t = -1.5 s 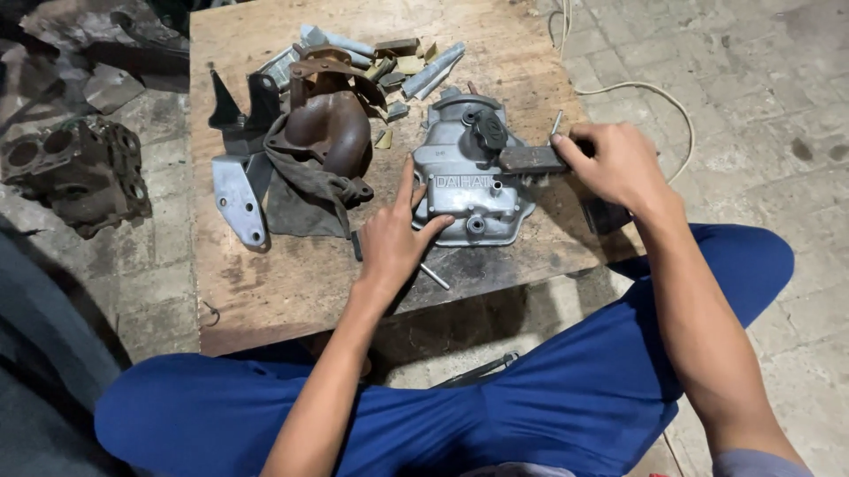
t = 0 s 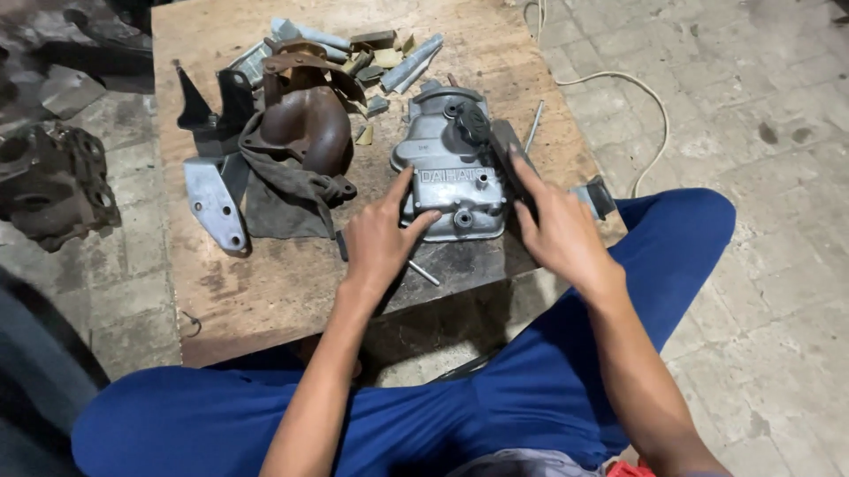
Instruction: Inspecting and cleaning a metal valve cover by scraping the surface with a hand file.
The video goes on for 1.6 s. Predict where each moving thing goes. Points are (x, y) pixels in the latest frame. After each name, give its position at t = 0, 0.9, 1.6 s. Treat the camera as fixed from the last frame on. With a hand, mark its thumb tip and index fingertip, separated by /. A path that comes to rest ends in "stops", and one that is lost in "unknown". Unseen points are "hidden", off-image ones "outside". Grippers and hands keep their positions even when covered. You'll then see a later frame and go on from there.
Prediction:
dark flat hand file: (512, 160) (498, 159) (505, 197)
right hand: (518, 211)/(511, 159) (517, 210)/(504, 162) (523, 251)/(504, 203)

